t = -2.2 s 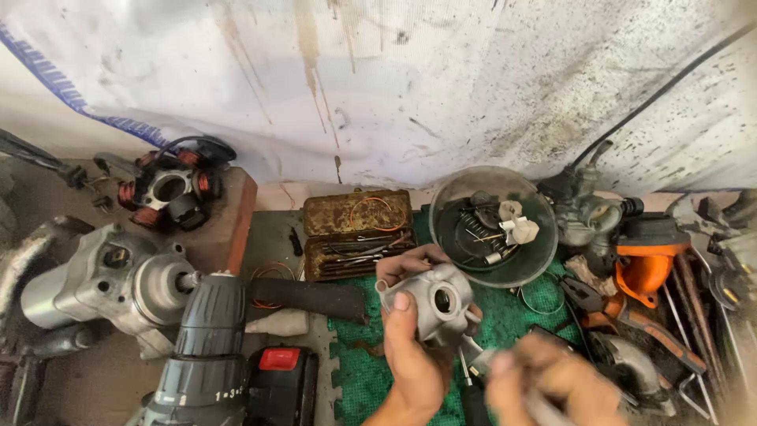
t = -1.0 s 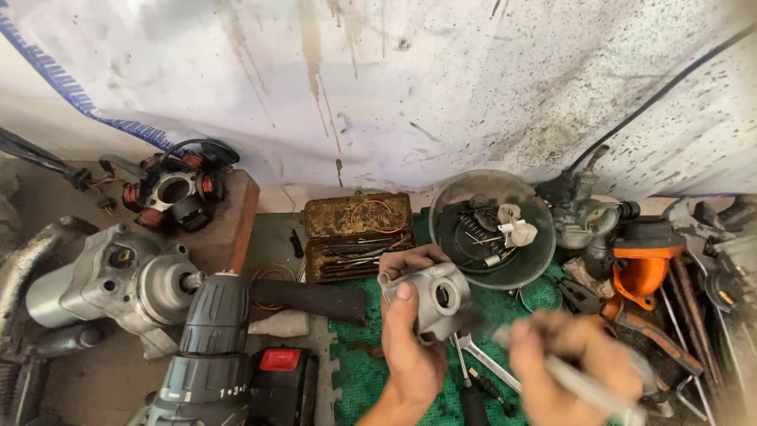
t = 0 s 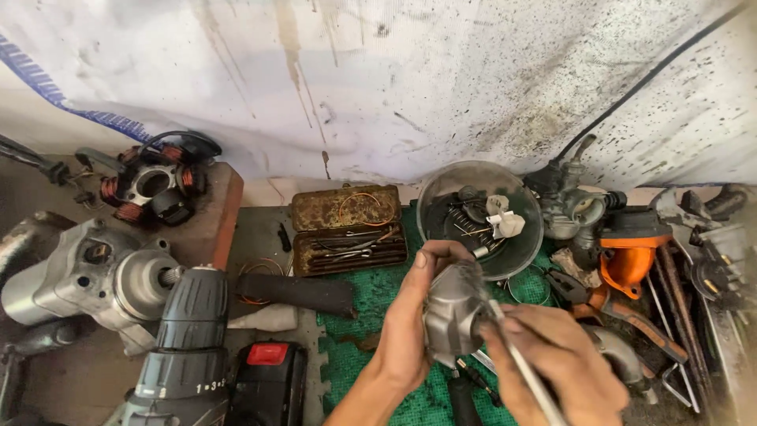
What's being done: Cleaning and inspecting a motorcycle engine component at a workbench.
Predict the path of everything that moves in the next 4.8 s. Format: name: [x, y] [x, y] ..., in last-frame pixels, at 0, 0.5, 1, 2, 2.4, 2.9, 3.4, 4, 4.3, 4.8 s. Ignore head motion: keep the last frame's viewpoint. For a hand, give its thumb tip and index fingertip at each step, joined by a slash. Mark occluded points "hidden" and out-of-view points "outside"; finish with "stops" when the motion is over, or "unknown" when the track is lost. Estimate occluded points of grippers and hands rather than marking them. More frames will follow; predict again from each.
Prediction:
small silver metal engine housing: [454, 312] [434, 302] [431, 300] [473, 214] [462, 184] [456, 178] [468, 184] [497, 202] [466, 185] [441, 134]
wire brush with silver handle: [518, 357] [480, 373] [480, 381] [615, 284] [552, 267] [534, 310] [609, 323] [637, 280] [557, 297] [589, 159]
left hand: [420, 250]/[464, 256] [406, 254]/[434, 257] [399, 254]/[430, 253] [447, 159]/[506, 151] [435, 134]/[483, 128] [429, 129]/[460, 123] [445, 132]/[486, 128] [490, 150]/[518, 158] [444, 139]/[469, 133] [414, 87]/[451, 77]
right hand: [486, 324]/[516, 324] [450, 346]/[472, 345] [449, 354]/[474, 364] [569, 270]/[585, 253] [512, 264]/[527, 234] [521, 298]/[538, 265] [597, 324]/[595, 296] [538, 285]/[545, 259] [516, 251]/[527, 236] [540, 159]/[536, 136]

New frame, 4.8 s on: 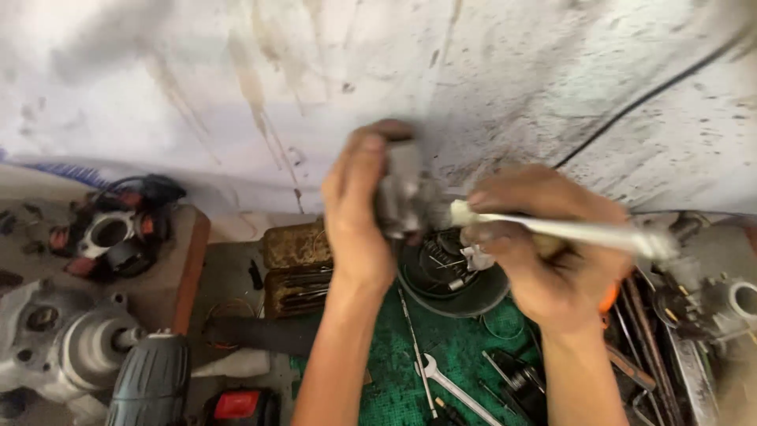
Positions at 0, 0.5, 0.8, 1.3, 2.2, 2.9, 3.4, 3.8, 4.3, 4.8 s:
small silver metal engine housing: [403, 189] [422, 216] [418, 217] [411, 217] [411, 214] [408, 210] [405, 210] [407, 210] [414, 214] [413, 215]
wire brush with silver handle: [538, 226] [518, 242] [543, 228] [529, 249] [546, 265] [506, 246] [500, 256] [507, 258] [513, 260] [537, 261]
left hand: [374, 147]/[411, 134] [382, 172]/[409, 166] [388, 170]/[417, 169] [379, 176]/[409, 171] [373, 170]/[398, 162] [377, 167]/[404, 166] [373, 169]/[398, 162] [369, 171]/[398, 161] [379, 167]/[411, 164] [366, 165]/[421, 153]
right hand: [493, 226]/[490, 200] [480, 225]/[487, 193] [510, 228]/[498, 209] [496, 230]/[499, 212] [517, 255]/[502, 249] [474, 238]/[467, 238] [453, 259]/[455, 257] [476, 256]/[473, 251] [479, 252]/[476, 244] [506, 266]/[494, 254]

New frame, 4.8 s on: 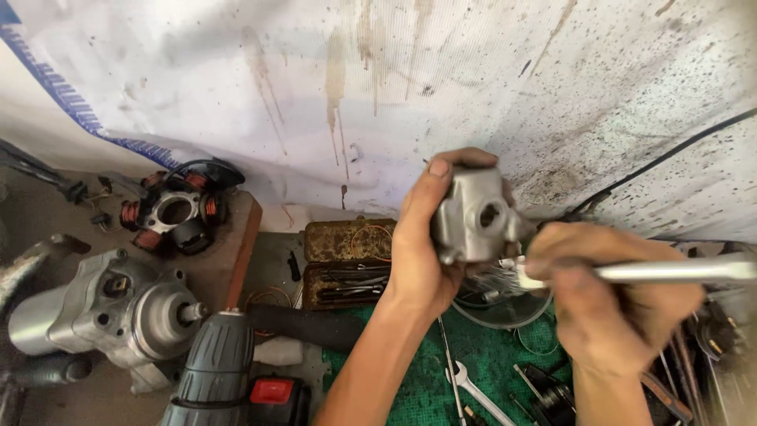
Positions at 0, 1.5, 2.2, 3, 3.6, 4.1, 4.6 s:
small silver metal engine housing: [475, 215] [448, 223] [442, 224] [450, 227] [451, 226] [460, 234] [465, 238]
wire brush with silver handle: [609, 272] [523, 275] [527, 296] [550, 264] [555, 277] [593, 265] [596, 276]
left hand: [436, 163]/[488, 156] [406, 197]/[452, 175] [396, 196]/[441, 175] [403, 192]/[450, 176] [407, 189]/[454, 176] [417, 195]/[464, 179] [424, 194]/[476, 187]
right hand: [578, 274]/[557, 261] [495, 237]/[523, 259] [483, 258]/[511, 274] [522, 218]/[545, 245] [524, 243]/[539, 263] [564, 211]/[572, 242] [563, 218]/[578, 256]

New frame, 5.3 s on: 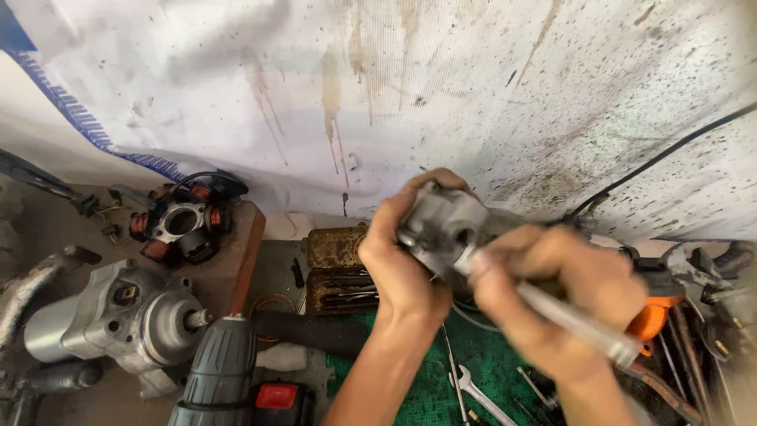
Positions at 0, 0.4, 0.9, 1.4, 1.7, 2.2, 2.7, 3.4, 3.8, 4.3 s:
wire brush with silver handle: [526, 292] [552, 254] [564, 249] [524, 285] [555, 273] [531, 291] [544, 297] [536, 283] [546, 285] [554, 266]
left hand: [401, 192]/[449, 183] [406, 191]/[451, 181] [416, 191]/[462, 182] [399, 188]/[442, 177] [418, 189]/[467, 187] [414, 193]/[463, 186] [414, 193]/[460, 186] [393, 191]/[442, 178] [405, 192]/[454, 184] [406, 192]/[452, 182]
right hand: [481, 254]/[511, 271] [521, 210]/[550, 240] [531, 203]/[557, 235] [483, 248]/[508, 270] [525, 224]/[546, 249] [488, 250]/[526, 275] [504, 255]/[527, 277] [501, 241]/[529, 267] [513, 239]/[533, 268] [532, 216]/[553, 250]

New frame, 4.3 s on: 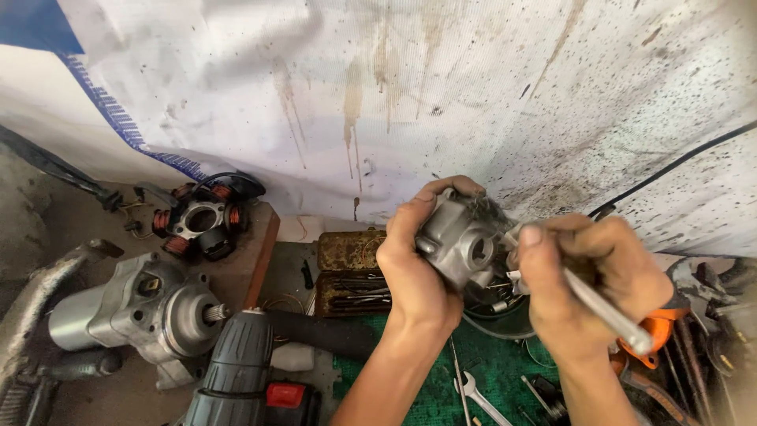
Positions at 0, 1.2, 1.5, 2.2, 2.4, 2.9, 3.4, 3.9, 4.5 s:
wire brush with silver handle: [562, 272] [553, 277] [546, 286] [551, 276] [546, 280] [545, 285] [555, 274] [560, 270] [568, 279]
right hand: [540, 223]/[560, 257] [522, 240]/[551, 265] [506, 263]/[545, 286] [514, 248]/[552, 271] [507, 251]/[550, 274] [506, 256]/[542, 273] [521, 234]/[551, 261] [527, 226]/[557, 256] [536, 237]/[564, 267]

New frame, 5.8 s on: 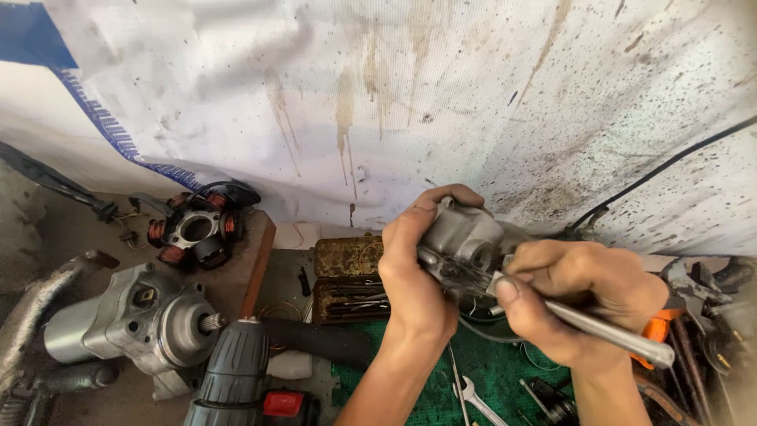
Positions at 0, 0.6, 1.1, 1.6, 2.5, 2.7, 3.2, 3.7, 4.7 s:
small silver metal engine housing: [460, 246] [459, 246] [451, 240] [453, 241] [463, 249] [464, 259] [494, 292] [499, 296] [477, 253]
wire brush with silver handle: [551, 308] [572, 271] [571, 271] [570, 286] [623, 261] [683, 281] [563, 243] [656, 229] [562, 253]
left hand: [421, 205]/[468, 200] [422, 207]/[467, 196] [421, 205]/[460, 198] [417, 205]/[460, 195] [425, 201]/[480, 202] [428, 199]/[497, 230] [461, 188]/[547, 245] [474, 187]/[555, 263] [407, 172]/[488, 192]
right hand: [510, 274]/[548, 294] [537, 228]/[572, 262] [536, 226]/[567, 262] [528, 249]/[564, 283] [580, 216]/[606, 241] [676, 229]/[649, 255] [507, 285]/[523, 224] [588, 198]/[624, 189] [518, 249]/[526, 219]

